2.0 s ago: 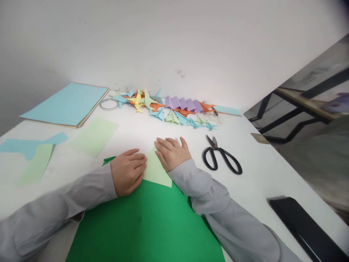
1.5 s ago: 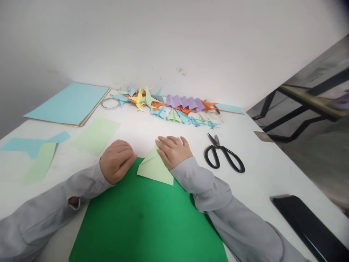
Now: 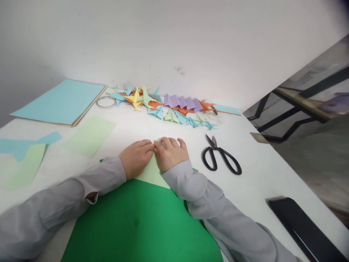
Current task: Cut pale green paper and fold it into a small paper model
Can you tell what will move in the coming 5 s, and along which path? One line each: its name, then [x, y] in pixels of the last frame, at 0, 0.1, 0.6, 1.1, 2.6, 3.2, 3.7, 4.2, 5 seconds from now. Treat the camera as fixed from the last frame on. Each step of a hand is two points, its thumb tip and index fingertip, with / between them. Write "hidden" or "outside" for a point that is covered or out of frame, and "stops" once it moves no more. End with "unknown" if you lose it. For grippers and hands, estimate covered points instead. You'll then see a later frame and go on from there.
pale green folded paper model: [153, 169] [152, 169] [154, 167] [154, 165] [152, 185] [150, 182] [151, 180] [155, 176] [164, 174]
left hand: [150, 155]/[154, 153] [150, 155]/[154, 152] [148, 154]/[153, 151] [151, 154]/[148, 150] [170, 156]/[168, 164] [170, 151]/[168, 159] [170, 150]/[163, 160] [168, 148]/[153, 159] [168, 152]/[154, 162]
right hand: [155, 147]/[154, 142] [155, 147]/[154, 141] [155, 147]/[158, 137] [156, 144]/[159, 139] [157, 138]/[168, 156] [159, 137]/[166, 154] [159, 140]/[167, 154] [162, 136]/[170, 151] [165, 133]/[175, 150]

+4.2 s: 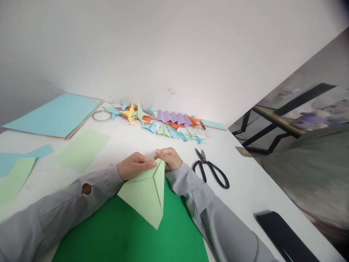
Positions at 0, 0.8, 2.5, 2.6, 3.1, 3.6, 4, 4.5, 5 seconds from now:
pale green folded paper model: [146, 191] [156, 189] [154, 187] [150, 190] [143, 194] [142, 190] [143, 184] [143, 181] [144, 184]
left hand: [159, 163]/[145, 174] [159, 166]/[146, 176] [158, 163]/[145, 174] [159, 165]/[144, 172] [161, 170]/[160, 174] [159, 166]/[159, 171] [153, 153]/[140, 160] [148, 148]/[145, 156] [148, 147]/[144, 156]
right hand: [154, 151]/[162, 166] [157, 148]/[166, 164] [159, 145]/[167, 162] [153, 150]/[161, 165] [150, 151]/[159, 170] [152, 149]/[159, 169] [143, 161]/[156, 173] [137, 167]/[139, 173] [136, 174]/[140, 176]

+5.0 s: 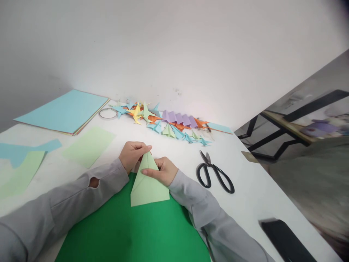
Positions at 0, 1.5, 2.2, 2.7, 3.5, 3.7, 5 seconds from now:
pale green folded paper model: [149, 183] [147, 182] [148, 182] [148, 184] [146, 169] [146, 167] [157, 175]
left hand: [154, 146]/[149, 155] [155, 151]/[148, 153] [152, 144]/[149, 155] [154, 146]/[151, 160] [152, 140]/[142, 151] [150, 138]/[143, 148] [164, 166]/[156, 175]
right hand: [141, 172]/[145, 175] [141, 169]/[144, 174] [141, 171]/[146, 175] [146, 162]/[150, 176] [152, 159]/[149, 171] [156, 154]/[152, 170] [164, 145]/[165, 153]

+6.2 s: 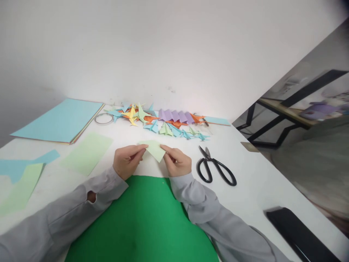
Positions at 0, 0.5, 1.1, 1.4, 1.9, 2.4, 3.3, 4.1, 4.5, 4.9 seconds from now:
pale green folded paper model: [153, 149] [152, 146] [150, 147] [151, 152] [150, 153] stops
left hand: [144, 150]/[150, 146] [148, 157]/[154, 151] [152, 152]/[153, 155] [153, 156]/[153, 162] [154, 157]/[151, 162] [142, 161]/[146, 164] [144, 160]/[142, 164] [145, 160]/[141, 164] stops
right hand: [165, 152]/[158, 144] [159, 157]/[152, 149] [159, 152]/[157, 155] [156, 157]/[158, 161] [155, 156]/[159, 163] [159, 163]/[155, 162] [154, 160]/[157, 165] [153, 158]/[158, 165] stops

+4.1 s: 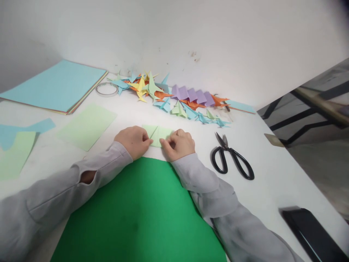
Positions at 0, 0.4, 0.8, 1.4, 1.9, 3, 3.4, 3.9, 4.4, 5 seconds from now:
left hand: [151, 140]/[146, 145] [150, 139]/[144, 144] [150, 137]/[144, 143] [150, 137]/[144, 143] [150, 139]/[143, 143] [151, 140]/[143, 143] [140, 136]/[146, 136] [140, 143]/[149, 146] [140, 143]/[149, 146] [153, 155]/[160, 146]
right hand: [161, 140]/[165, 147] [160, 139]/[165, 147] [160, 138]/[164, 146] [160, 139]/[166, 145] [160, 140]/[166, 142] [159, 139]/[159, 136] stops

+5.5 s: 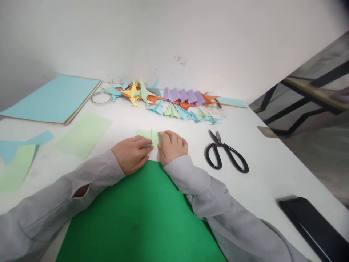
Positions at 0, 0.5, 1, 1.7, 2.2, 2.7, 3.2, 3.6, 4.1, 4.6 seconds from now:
pale green folded paper model: [152, 138] [152, 138] [152, 138] [150, 138] [153, 156] [155, 158] [153, 158] [153, 160] [156, 149] [152, 141]
left hand: [148, 156]/[153, 149] [148, 156]/[154, 149] [148, 156]/[154, 148] [142, 146]/[150, 145] [154, 139]/[152, 137] [156, 142]/[154, 143] [157, 145]/[152, 147] [157, 144]/[149, 148] [157, 145]/[152, 139] [154, 141]/[154, 134]
right hand: [160, 145]/[160, 133] [160, 146]/[156, 137] [164, 148]/[156, 138] [155, 147]/[153, 144] [159, 136]/[158, 143] [159, 138]/[157, 145] [156, 144]/[157, 148] [154, 143]/[157, 149] [162, 136]/[163, 139] [163, 138]/[164, 134]

